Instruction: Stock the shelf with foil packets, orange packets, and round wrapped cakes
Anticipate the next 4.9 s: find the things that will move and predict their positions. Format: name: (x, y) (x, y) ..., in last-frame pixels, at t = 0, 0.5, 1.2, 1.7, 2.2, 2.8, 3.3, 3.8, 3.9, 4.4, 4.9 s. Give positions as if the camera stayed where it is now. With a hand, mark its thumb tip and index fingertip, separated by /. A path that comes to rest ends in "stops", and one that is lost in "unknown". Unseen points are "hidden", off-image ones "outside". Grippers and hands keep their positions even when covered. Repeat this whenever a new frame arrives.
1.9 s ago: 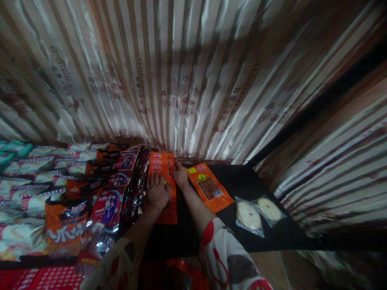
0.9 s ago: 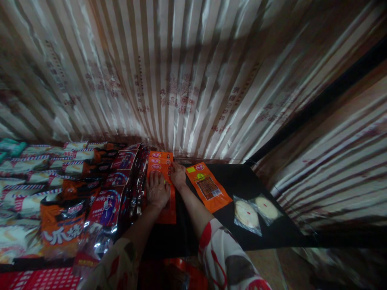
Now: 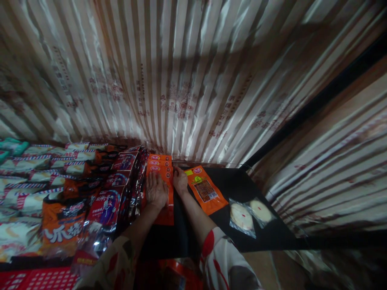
right hand: (176, 172)/(173, 167) (173, 165)/(171, 166) (171, 165)/(170, 167) (171, 164)/(171, 165) (176, 168)/(173, 167) (175, 175)/(171, 170) (175, 177)/(172, 170) (175, 178)/(172, 171) (174, 178)/(172, 171) (176, 172)/(174, 168) unknown

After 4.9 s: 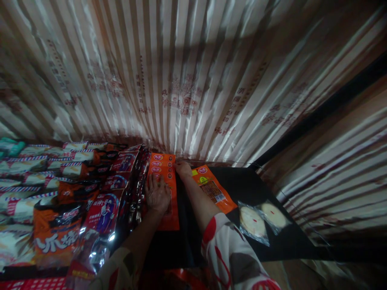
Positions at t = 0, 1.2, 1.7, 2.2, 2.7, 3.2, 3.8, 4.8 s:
left hand: (166, 185)/(161, 175) (167, 184)/(162, 174) (167, 184)/(162, 175) (167, 184)/(162, 175) (166, 184)/(161, 174) (168, 186)/(164, 177) (183, 230)/(187, 223) outside

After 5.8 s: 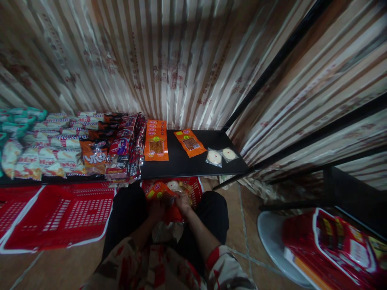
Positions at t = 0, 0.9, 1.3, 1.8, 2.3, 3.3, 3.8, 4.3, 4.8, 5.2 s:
orange snack packet: (165, 200) (169, 203) (166, 208) (160, 219) (169, 221) (162, 193) (159, 171) (160, 159) (159, 153) (157, 149)

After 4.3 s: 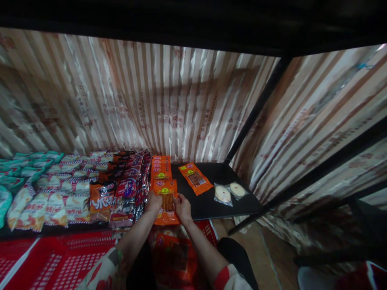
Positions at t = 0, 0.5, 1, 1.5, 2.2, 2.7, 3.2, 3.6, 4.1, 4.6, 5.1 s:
orange snack packet: (166, 201) (164, 194) (162, 190) (163, 189) (162, 187) (163, 187) stops
left hand: (160, 197)/(158, 192) (159, 193)/(157, 188) (159, 188)/(161, 187) (159, 189)/(162, 189) (165, 184)/(167, 183) (166, 184)/(167, 179) (166, 182)/(164, 177) stops
right hand: (175, 198)/(173, 196) (173, 191)/(174, 185) (171, 187)/(171, 183) (171, 187)/(171, 183) (171, 185)/(171, 182) (171, 185)/(170, 181) (171, 185)/(170, 181) (171, 185)/(171, 182) (171, 185)/(170, 182) (170, 184)/(169, 174) (170, 183)/(168, 174)

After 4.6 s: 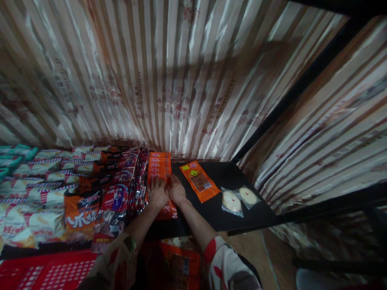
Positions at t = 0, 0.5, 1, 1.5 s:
left hand: (167, 189)/(164, 179) (166, 189)/(163, 179) (167, 188)/(163, 180) (171, 201)/(172, 194)
right hand: (170, 188)/(168, 176) (170, 187)/(168, 176) (172, 188)/(171, 178) (178, 200)/(172, 190)

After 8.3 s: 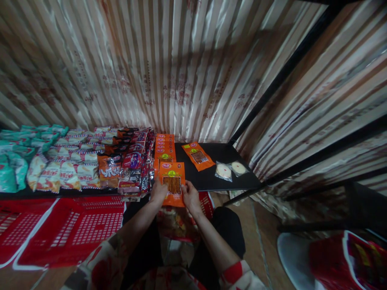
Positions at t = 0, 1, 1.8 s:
orange snack packet: (172, 184) (166, 171) (166, 168)
right hand: (183, 185)/(181, 183) (177, 170)/(175, 168) (175, 168)/(176, 164)

